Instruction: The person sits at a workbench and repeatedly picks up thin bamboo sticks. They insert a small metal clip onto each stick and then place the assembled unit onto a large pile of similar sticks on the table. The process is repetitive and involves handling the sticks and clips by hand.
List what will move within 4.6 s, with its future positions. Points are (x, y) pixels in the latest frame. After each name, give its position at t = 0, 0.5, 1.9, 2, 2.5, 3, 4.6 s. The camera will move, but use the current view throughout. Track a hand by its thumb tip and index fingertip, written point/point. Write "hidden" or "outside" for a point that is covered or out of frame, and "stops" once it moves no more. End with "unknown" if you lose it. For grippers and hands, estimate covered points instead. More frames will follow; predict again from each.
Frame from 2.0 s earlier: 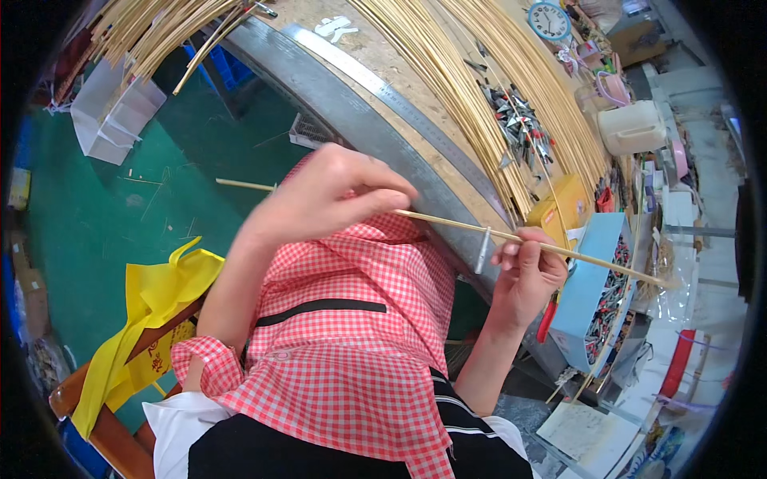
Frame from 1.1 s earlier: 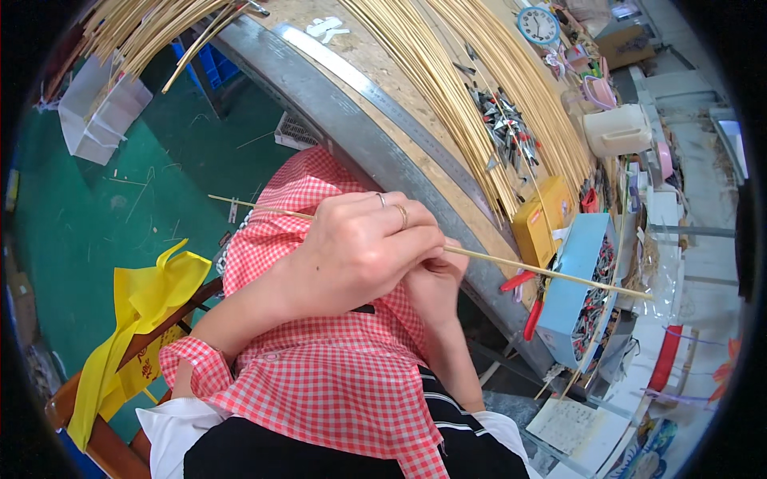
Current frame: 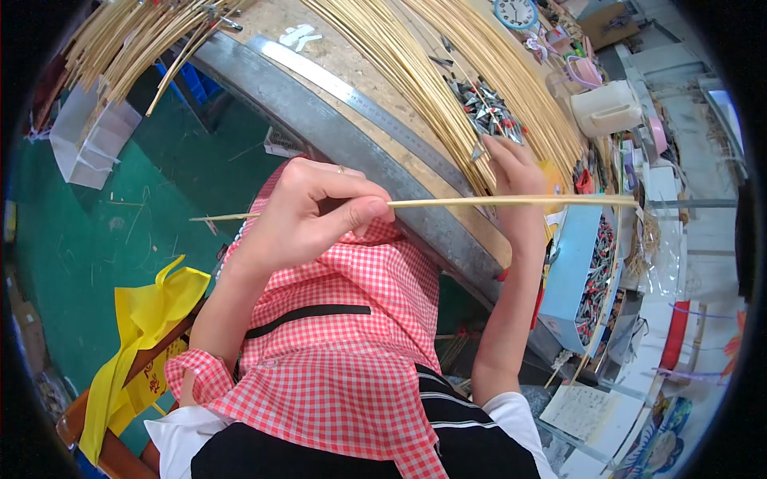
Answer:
bamboo stick bundle with clips: (389, 205) (375, 197) (424, 201) (432, 194) (462, 216) (463, 231) (460, 225)
small metal clip: hidden hidden (464, 211) (502, 230) (518, 267) stops
small metal clip: hidden (474, 177) (571, 241) (590, 256) (608, 301) (601, 299) (601, 296)
left hand: (384, 210)/(383, 214) (384, 199)/(384, 199) (349, 171)/(352, 143) (277, 128)/(284, 103) (280, 164)/(286, 134) (288, 179)/(291, 164) (290, 179)/(293, 164)
right hand: (493, 163)/(488, 141) (471, 177)/(469, 165) (594, 227)/(581, 221) (611, 250)/(600, 246) (625, 296)/(618, 295) (617, 293)/(611, 293) (617, 289)/(611, 287)

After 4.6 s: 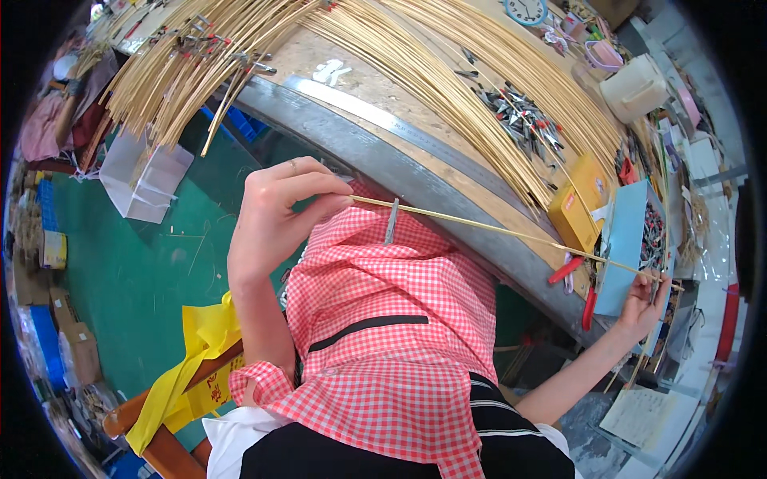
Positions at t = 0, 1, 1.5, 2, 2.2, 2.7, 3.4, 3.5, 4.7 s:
bamboo stick bundle with clips: (509, 232) (500, 237) (477, 205) (198, 20) (197, 11) hidden hidden hidden hidden
bamboo stick bundle with clips: hidden hidden hidden hidden hidden hidden (582, 67) (581, 64) (301, 135)
small metal clip: (654, 290) (654, 286) (624, 268) hidden hidden hidden hidden hidden hidden
left hand: (341, 203)/(342, 190) (347, 231)/(332, 215) (326, 199)/(317, 184) (123, 67)/(119, 66) (123, 48)/(115, 41) (334, 147)/(348, 129) (389, 191)/(400, 179) (389, 190)/(400, 178) (328, 151)/(342, 141)
right hand: (669, 280)/(663, 279) (669, 276)/(662, 277) (667, 275)/(661, 270) (661, 273)/(655, 263) (661, 272)/(654, 261) (571, 121)/(571, 119) (633, 152)/(633, 152) (639, 165)/(639, 165) (469, 259)/(467, 254)

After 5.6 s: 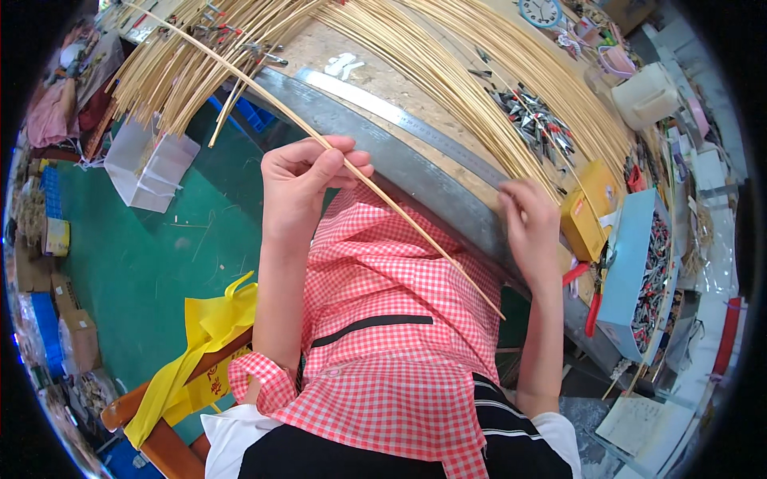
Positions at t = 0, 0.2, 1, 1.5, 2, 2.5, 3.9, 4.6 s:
bamboo stick bundle with clips: (319, 139) (323, 136) (342, 146) (334, 141) (322, 136) (292, 83) (636, 138) (456, 59)
thin bamboo stick: hidden hidden (514, 96) (369, 127) (324, 136) hidden hidden hidden
left hand: (337, 150)/(348, 139) (348, 153)/(357, 147) (359, 158)/(368, 153) (353, 151)/(365, 143) (339, 146)/(352, 146) (381, 175)/(391, 165) (522, 199)/(530, 185) (372, 152)/(382, 150)
right hand: (506, 199)/(505, 191) (511, 165)/(514, 161) (603, 237)/(604, 234) (521, 267)/(525, 260) (492, 273)/(492, 267) (454, 265)/(458, 257) (558, 175)/(557, 173) (539, 139)/(539, 136)

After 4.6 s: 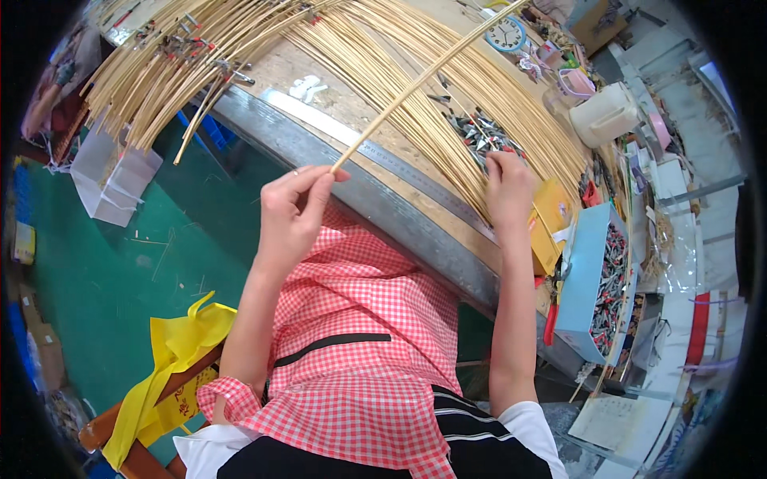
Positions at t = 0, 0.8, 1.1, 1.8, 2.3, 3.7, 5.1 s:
bamboo stick bundle with clips: (413, 86) (418, 94) (447, 96) (508, 136) (506, 139) (429, 236) (424, 221)
small metal clip: hidden (493, 175) (441, 211) (437, 205) (425, 206) hidden (260, 272)
left hand: (329, 176)/(339, 174) (345, 185)/(359, 192) (359, 191)/(372, 196) (388, 219)/(395, 221) (389, 220)/(397, 222) (388, 251)/(389, 240) (384, 230)/(382, 236)
right hand: (492, 160)/(492, 158) (496, 179)/(496, 176) (446, 215)/(438, 201) (442, 214)/(436, 195) (430, 219)/(426, 199) (448, 236)/(447, 213) (495, 157)/(493, 152)

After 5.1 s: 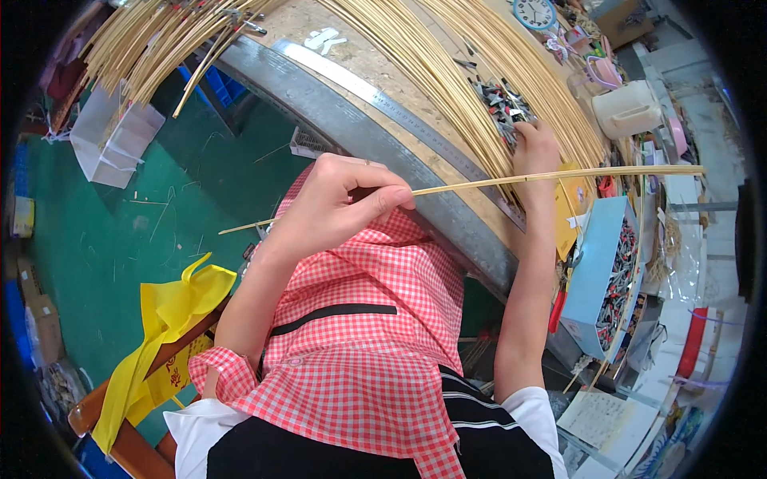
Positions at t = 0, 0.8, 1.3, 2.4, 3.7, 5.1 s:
bamboo stick bundle with clips: (449, 188) (443, 182) (440, 195) (440, 199) (440, 224) (419, 208)
small metal clip: (261, 234) (263, 236) (269, 235) (275, 237) hidden (229, 213)
small metal clip: hidden (444, 193) (437, 210) (438, 210) hidden hidden
left hand: (404, 194)/(401, 201) (403, 190)/(401, 191) (418, 200)/(417, 196) (423, 205)/(422, 199) (420, 232)/(427, 219) (404, 206)/(404, 204)
right hand: (520, 132)/(518, 127) (454, 202)/(457, 182) (441, 220)/(430, 205) (440, 223)/(440, 200) (465, 246)/(472, 223) (544, 186)/(544, 177)

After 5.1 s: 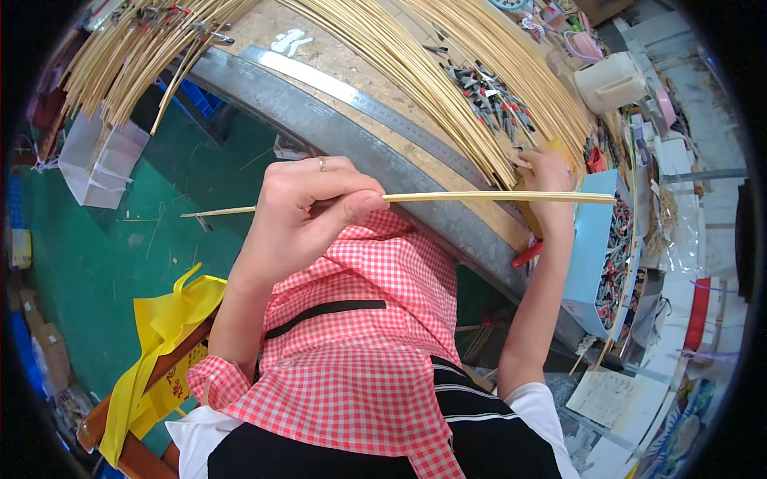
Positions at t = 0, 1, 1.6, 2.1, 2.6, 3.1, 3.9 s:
bamboo stick bundle with clips: (389, 198) (359, 188) (365, 195) (384, 210) (389, 175) (404, 178) (415, 206)
small metal clip: (203, 223) (181, 235) (190, 232) (210, 248) (218, 187) (232, 212) (238, 219)
small metal clip: hidden (264, 216) (272, 217) (341, 231) (416, 179) (422, 187) (428, 208)
small metal clip: hidden (421, 198) (420, 199) (498, 215) (559, 210) (580, 182) (592, 223)
left hand: (373, 197)/(374, 196) (383, 185)/(384, 177) (391, 194)/(391, 187) (345, 157)/(357, 145) (347, 177)/(351, 162) (373, 187)/(378, 177) (398, 212)/(406, 201)
right hand: (527, 165)/(526, 155) (419, 214)/(414, 192) (418, 215)/(414, 193) (534, 194)/(520, 189) (591, 206)/(578, 197) (518, 203)/(513, 181) (417, 223)/(415, 204)

